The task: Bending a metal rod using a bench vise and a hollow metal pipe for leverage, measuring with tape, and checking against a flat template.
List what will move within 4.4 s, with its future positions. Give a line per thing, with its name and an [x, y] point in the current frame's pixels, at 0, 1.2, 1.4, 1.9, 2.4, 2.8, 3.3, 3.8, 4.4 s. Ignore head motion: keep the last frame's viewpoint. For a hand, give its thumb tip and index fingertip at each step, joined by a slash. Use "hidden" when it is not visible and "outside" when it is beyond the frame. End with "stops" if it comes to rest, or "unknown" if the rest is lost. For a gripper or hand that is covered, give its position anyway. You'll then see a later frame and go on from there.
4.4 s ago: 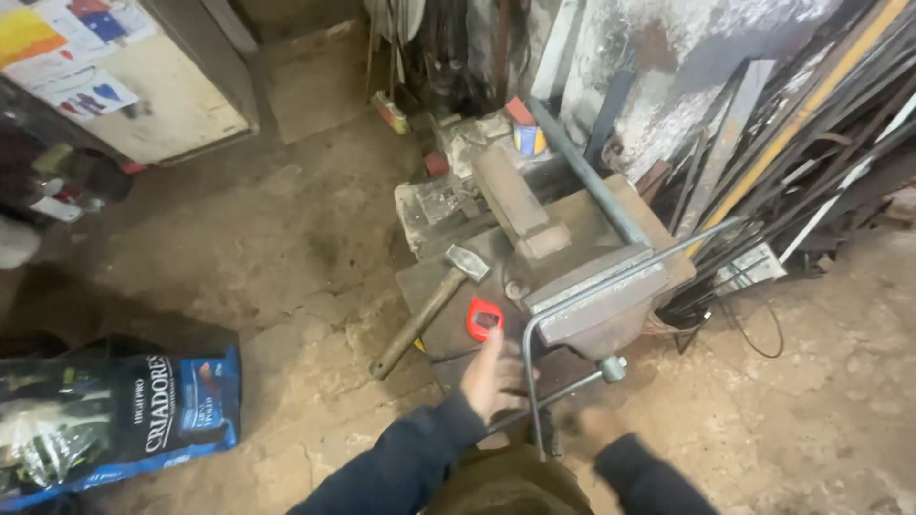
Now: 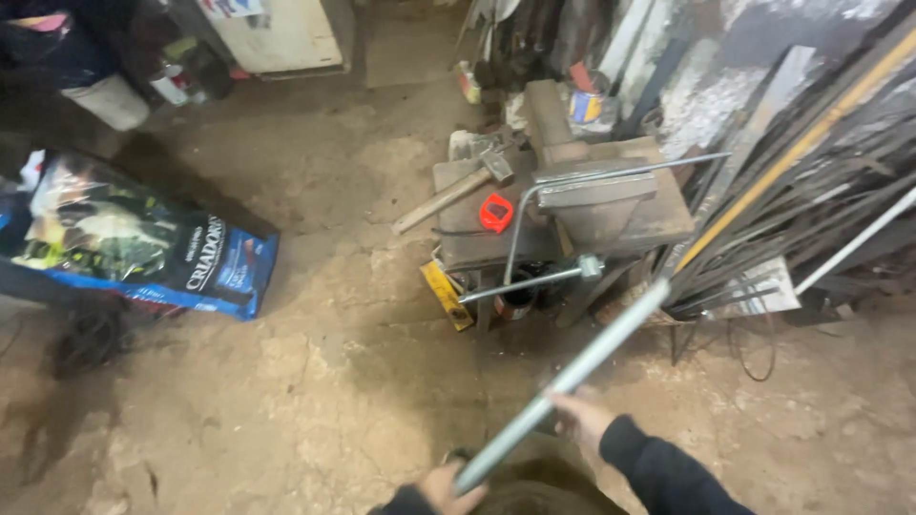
bent metal rod: [580, 179] [580, 179] [580, 179] [580, 179] [580, 179] [606, 247] [573, 262] [566, 385] [555, 460]
hollow gray metal pipe: [561, 386] outside [644, 45] [644, 45] [644, 45] [644, 45] [644, 45] [644, 45] hidden
steel vise handle: [521, 285] [521, 285] [521, 285] [521, 285] [578, 292] [545, 305] [593, 272] [593, 272] hidden
right hand: [553, 396]/[545, 391] [651, 126]/[659, 128] [658, 209]/[670, 212] [597, 324]/[611, 321] [546, 305]/[558, 281] [487, 327]/[488, 312] [687, 406]/[730, 397] [588, 393]/[624, 400] [550, 463]/[547, 486]

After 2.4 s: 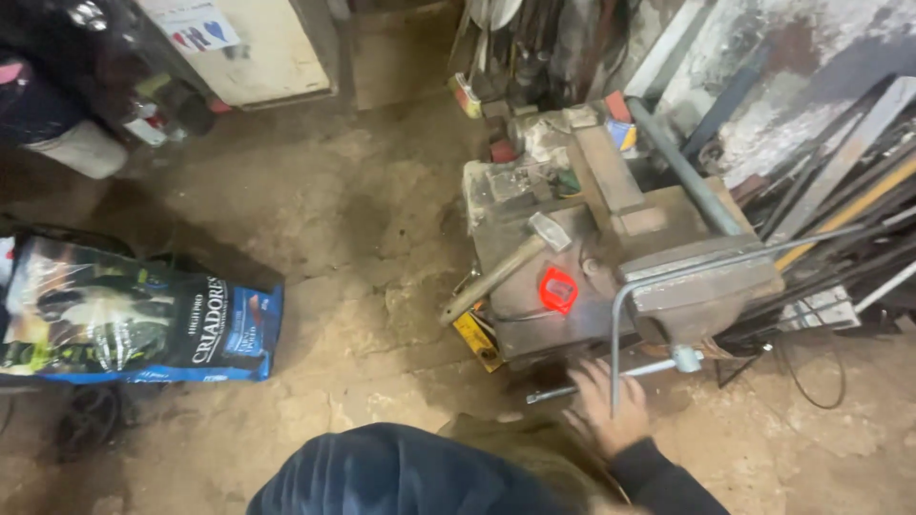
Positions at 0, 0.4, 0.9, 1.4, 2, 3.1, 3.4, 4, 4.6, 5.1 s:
bent metal rod: [684, 270] [615, 298] [614, 332] [639, 473] outside outside outside outside outside outside
steel vise handle: [601, 379] [566, 401] [639, 421] [639, 421] hidden hidden hidden hidden hidden hidden
right hand: [570, 408]/[577, 378] [501, 417]/[497, 395] [734, 448]/[776, 428] outside outside outside outside outside outside outside

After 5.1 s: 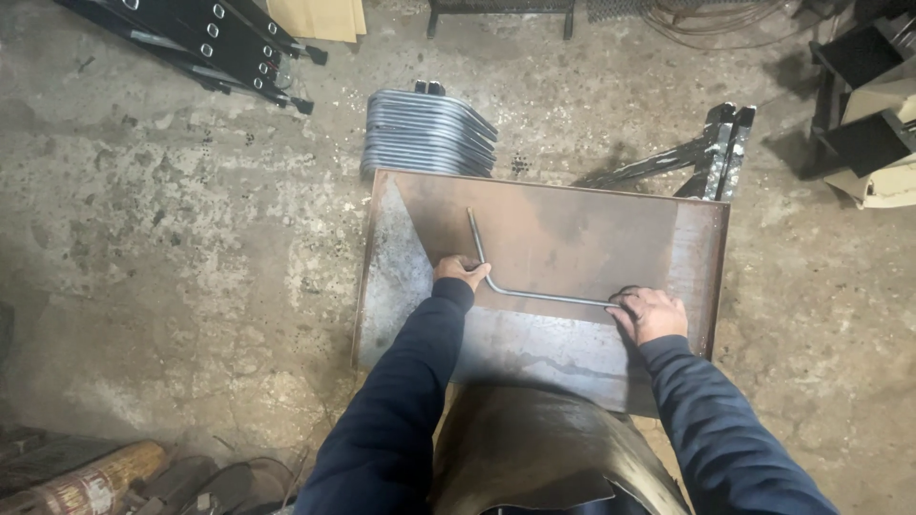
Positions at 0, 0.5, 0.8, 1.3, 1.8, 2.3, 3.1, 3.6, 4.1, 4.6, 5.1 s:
bent metal rod: [535, 296] [535, 296] [533, 295] [532, 293] [532, 296] [533, 294] [474, 408] outside outside outside outside
left hand: [487, 265]/[476, 266] [485, 264]/[474, 267] [483, 280]/[475, 276] [490, 284]/[482, 280] [488, 287]/[480, 284] [473, 324]/[465, 318] [433, 508]/[450, 500] outside outside outside outside
right hand: [611, 311]/[615, 303] [609, 312]/[617, 304] [610, 310]/[620, 303] [610, 308]/[620, 301] [609, 312]/[619, 304] [612, 311]/[618, 303] [547, 396]/[557, 378] outside outside outside outside

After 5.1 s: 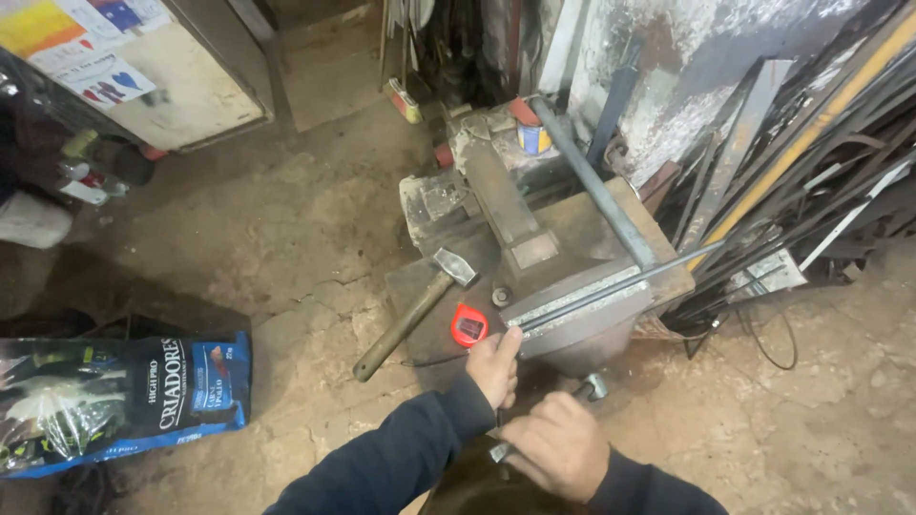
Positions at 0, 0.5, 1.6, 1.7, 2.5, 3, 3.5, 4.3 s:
bent metal rod: [565, 310] [561, 253] [537, 208] [534, 208] [534, 255] [417, 339] [275, 341] [16, 199]
hollow gray metal pipe: [591, 183] [591, 183] [591, 183] [591, 183] [591, 183] [591, 183] [500, 126] [572, 166]
steel vise handle: [544, 421] [605, 386] [661, 342] [669, 337] [567, 387] [220, 290] stops
left hand: [516, 329]/[514, 352] [511, 323]/[515, 340] [522, 320]/[520, 326] [527, 324]/[520, 329] [529, 360]/[535, 383] [512, 394]/[511, 412] [395, 357]/[408, 367] [420, 385]/[410, 361]
right hand: [516, 456]/[511, 433] [608, 395]/[608, 383] [686, 327]/[724, 308] [723, 308]/[745, 289] [538, 391]/[528, 386] [649, 375]/[654, 363] [550, 186]/[581, 177] [559, 317]/[568, 323]

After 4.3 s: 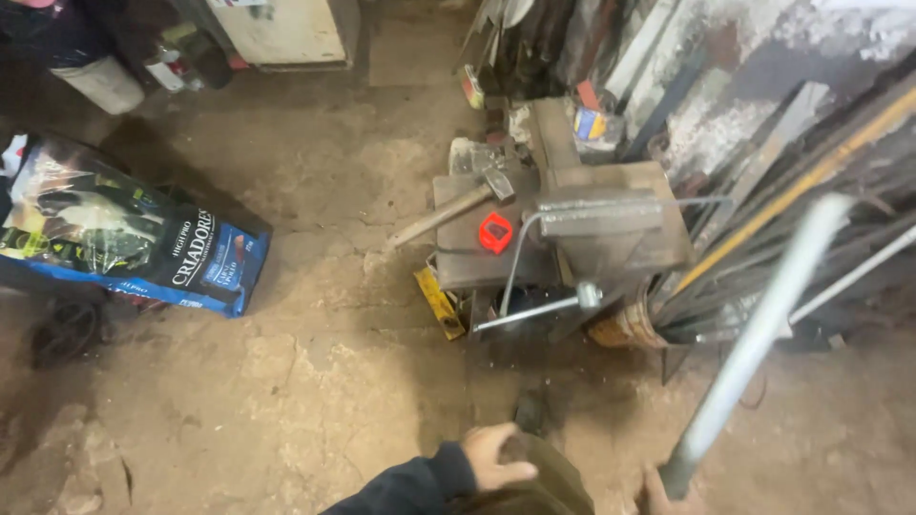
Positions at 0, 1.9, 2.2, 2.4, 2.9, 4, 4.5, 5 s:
bent metal rod: [580, 209] [580, 209] [580, 209] [580, 209] [580, 209] [580, 209] [580, 209] [808, 320]
hollow gray metal pipe: [751, 343] [477, 371] [489, 370] [494, 404] [618, 403] [695, 265] [757, 293] [757, 293]
steel vise handle: [530, 313] [530, 313] [530, 313] [530, 313] [530, 313] [530, 313] [530, 313] [722, 485]
right hand: [644, 469]/[650, 479] [437, 489]/[436, 462] [444, 469]/[449, 450] [454, 455]/[452, 457] [613, 400]/[612, 393] [685, 333]/[714, 329] outside [616, 492]/[632, 480]

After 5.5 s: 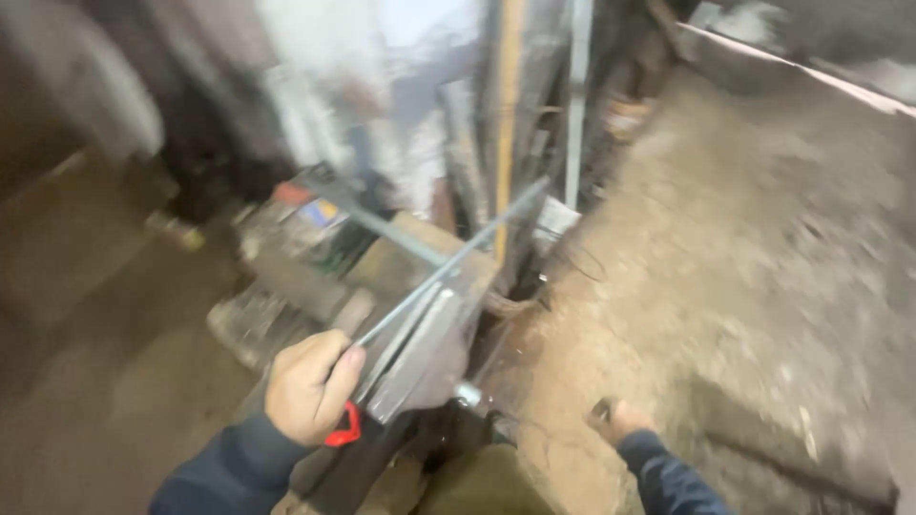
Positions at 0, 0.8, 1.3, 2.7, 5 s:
bent metal rod: [401, 308] outside outside outside outside
left hand: [364, 355]/[353, 366] [584, 428]/[562, 410] outside outside unknown
right hand: [584, 409]/[599, 406] outside outside outside outside

